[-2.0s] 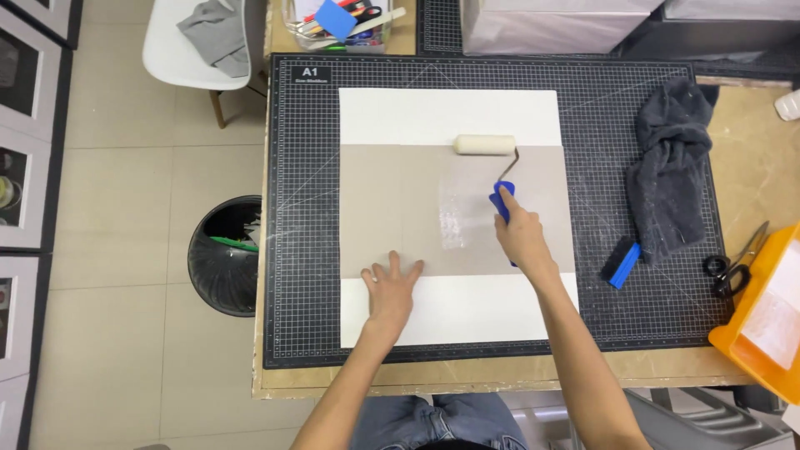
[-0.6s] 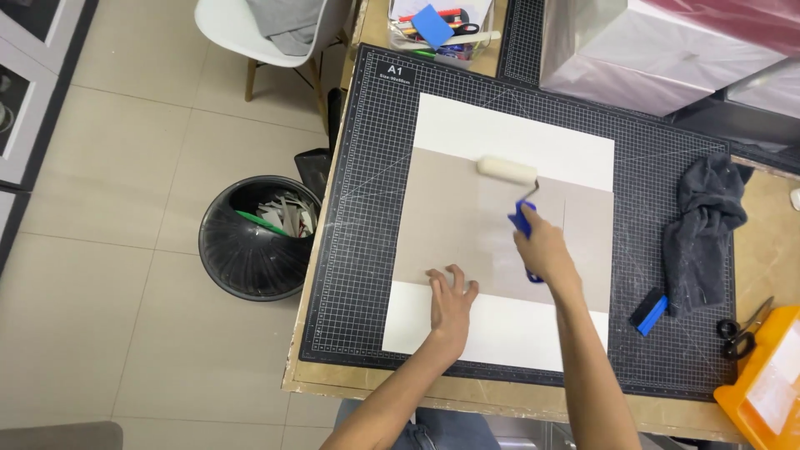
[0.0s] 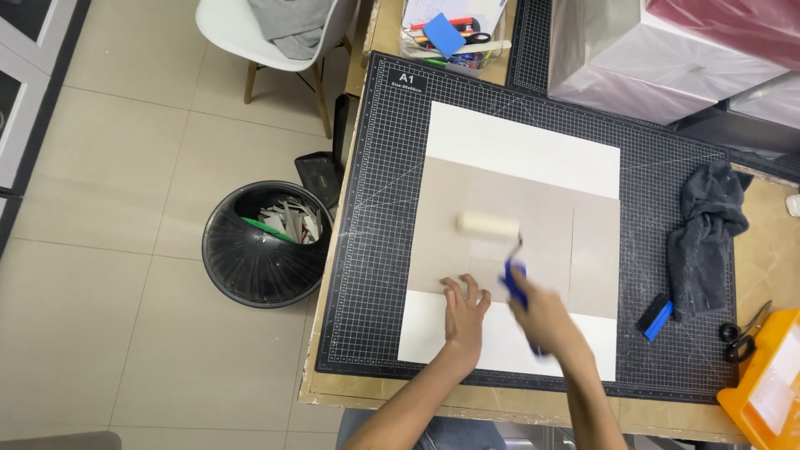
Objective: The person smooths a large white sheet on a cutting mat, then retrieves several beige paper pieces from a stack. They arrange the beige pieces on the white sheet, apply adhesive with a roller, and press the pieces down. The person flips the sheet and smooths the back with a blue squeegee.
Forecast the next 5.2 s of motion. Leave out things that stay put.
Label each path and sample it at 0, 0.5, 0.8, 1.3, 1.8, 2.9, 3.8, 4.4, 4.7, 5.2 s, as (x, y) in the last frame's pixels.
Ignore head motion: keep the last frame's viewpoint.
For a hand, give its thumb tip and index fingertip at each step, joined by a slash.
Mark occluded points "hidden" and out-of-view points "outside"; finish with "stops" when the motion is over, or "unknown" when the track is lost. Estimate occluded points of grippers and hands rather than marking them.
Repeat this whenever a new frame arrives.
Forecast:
paint roller with blue handle: (511, 259) (483, 278) (474, 239) (465, 256) (463, 193) (452, 321) (451, 317) (508, 307) (522, 292) (504, 282)
left hand: (463, 326)/(484, 291) (465, 321)/(467, 296) (464, 322)/(477, 299) (463, 319)/(472, 301) (468, 318)/(486, 301) (483, 222)/(489, 234) (482, 222)/(489, 235) (488, 228)/(490, 233) stops
right hand: (510, 296)/(509, 264) (476, 299)/(477, 272) (468, 281)/(468, 253) (458, 280)/(460, 255) (455, 232)/(459, 209) (440, 367)/(450, 324) (440, 382)/(447, 335) (543, 353)/(517, 321) (566, 313)/(537, 301) (545, 301)/(516, 291)

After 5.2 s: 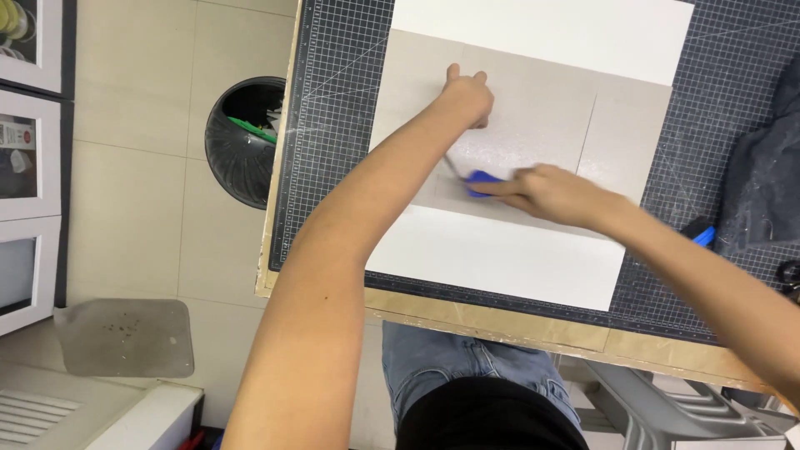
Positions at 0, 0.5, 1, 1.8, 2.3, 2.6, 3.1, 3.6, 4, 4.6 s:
paint roller with blue handle: (461, 177) (437, 166) (670, 231) (661, 135) (593, 160) (571, 286) (572, 72) (508, 261) (497, 92) (431, 132)
left hand: (475, 119)/(482, 115) (479, 119)/(476, 107) (460, 98)/(482, 117) (557, 240)/(573, 223) (485, 226)/(506, 207) (416, 221)/(447, 196) (425, 218)/(445, 202) (417, 223)/(435, 204) (414, 231)/(434, 204) (416, 234)/(433, 206)
right hand: (507, 201)/(477, 189) (477, 180)/(447, 172) (736, 291)/(713, 249) (698, 162)/(693, 143) (602, 198)/(606, 171) (585, 327)/(588, 290) (566, 91)/(568, 74) (491, 290)/(497, 266) (462, 106)/(472, 91) (383, 157)/(400, 130)

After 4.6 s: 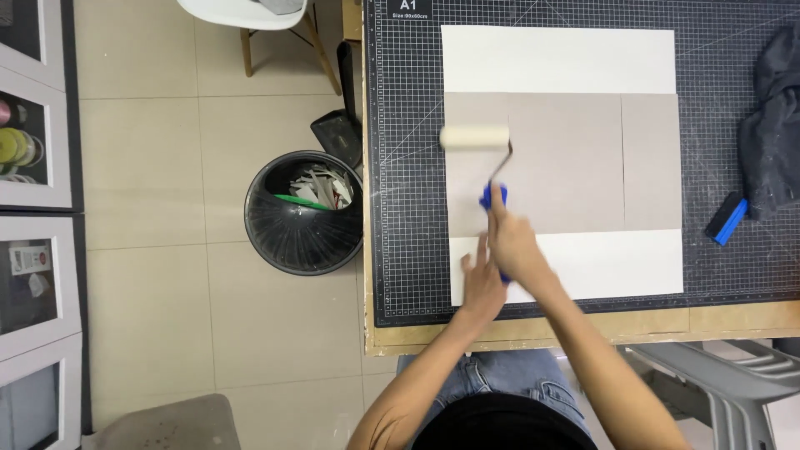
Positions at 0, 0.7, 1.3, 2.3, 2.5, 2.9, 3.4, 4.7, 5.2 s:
paint roller with blue handle: (492, 181) outside outside outside stops
narrow beige board piece: (651, 161) (651, 161) (651, 161) (651, 161) (651, 161) (654, 157) (755, 148) (715, 204) (694, 147)
left hand: (505, 273)/(515, 245) (533, 248)/(551, 228) (729, 162)/(764, 157) (647, 178)/(651, 161) (602, 194)/(608, 181) (598, 192)/(605, 180) (684, 197)/(694, 188) (616, 209)/(714, 180) (603, 157)/(626, 107)
right hand: (490, 213)/(491, 187) outside outside (794, 127)/outside (689, 155)/(678, 153) (687, 152)/(681, 152) (760, 169)/(752, 170) (696, 260)/(713, 203) (648, 187)/(692, 154)

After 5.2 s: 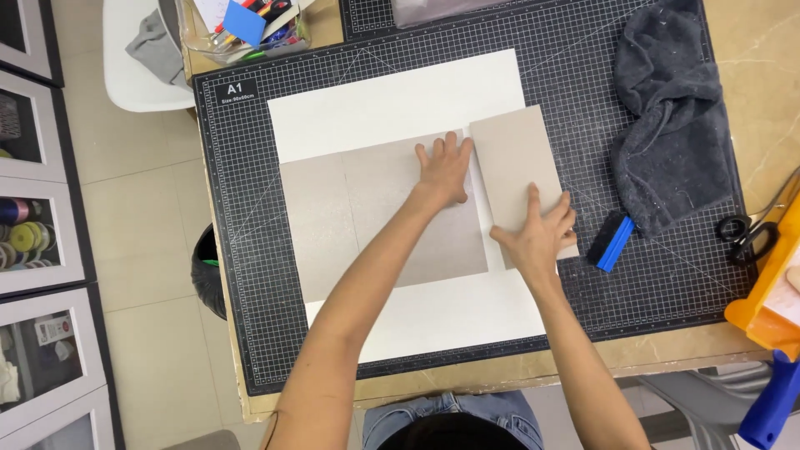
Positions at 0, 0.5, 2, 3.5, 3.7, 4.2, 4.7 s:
narrow beige board piece: (524, 186) (514, 189) (510, 189) (506, 195) stops
wide beige board piece: (415, 212) (415, 212) (415, 212) (385, 231) (402, 224) (401, 214) (413, 209)
left hand: (456, 200)/(468, 145) (455, 202)/(470, 147) (454, 198)/(471, 144) (343, 110)/(360, 136) (338, 127)/(371, 132) (409, 109)/(410, 132) (415, 126)/(413, 138)
right hand: (490, 232)/(532, 190) (479, 233)/(521, 197) (501, 263)/(528, 235) (403, 337)/(430, 306) (435, 327)/(442, 312) (448, 279)/(429, 289) (445, 278)/(425, 285)

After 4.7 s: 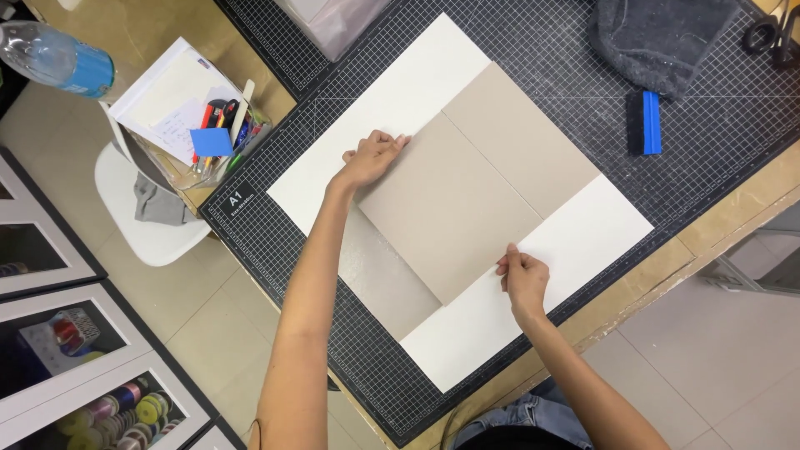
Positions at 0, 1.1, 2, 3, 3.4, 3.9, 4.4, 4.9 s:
narrow beige board piece: (379, 274) (379, 274) (379, 274) (379, 274) (340, 288) (384, 361) (406, 384) (354, 317)
left hand: (405, 135)/(408, 145) (471, 147)/(459, 119) (462, 148)/(434, 124) (409, 345)/(415, 334) (393, 353)/(393, 347) (368, 388)/(405, 355) outside/(415, 364) (406, 331)/(346, 327)
right hand: (512, 249)/(498, 266) (510, 246)/(499, 266) (496, 163)/(524, 132) (336, 213)/(329, 205) (279, 286)/(287, 239) outside (491, 439)/outside (385, 216)/(363, 214)

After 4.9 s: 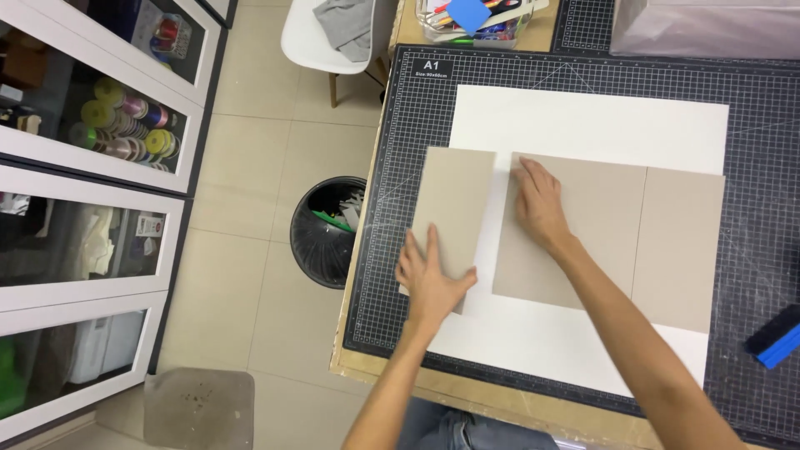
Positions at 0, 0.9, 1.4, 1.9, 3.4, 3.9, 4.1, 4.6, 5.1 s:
narrow beige board piece: (449, 225) (468, 214) stops
left hand: (476, 274)/(432, 226) (501, 251)/(460, 211) (502, 252)/(465, 214) (500, 242)/(467, 206) (522, 163)/(480, 139) (537, 213)/(508, 172) (552, 257)/(529, 211) (628, 236)/(634, 200) (669, 203)/(664, 169)
right hand: (526, 189)/(515, 171) (506, 175)/(505, 160) (505, 173)/(506, 158) (554, 169)/(559, 153) (660, 177)/(698, 170) (655, 251)/(712, 263) (655, 252)/(712, 263) (685, 255)/(732, 249) outside

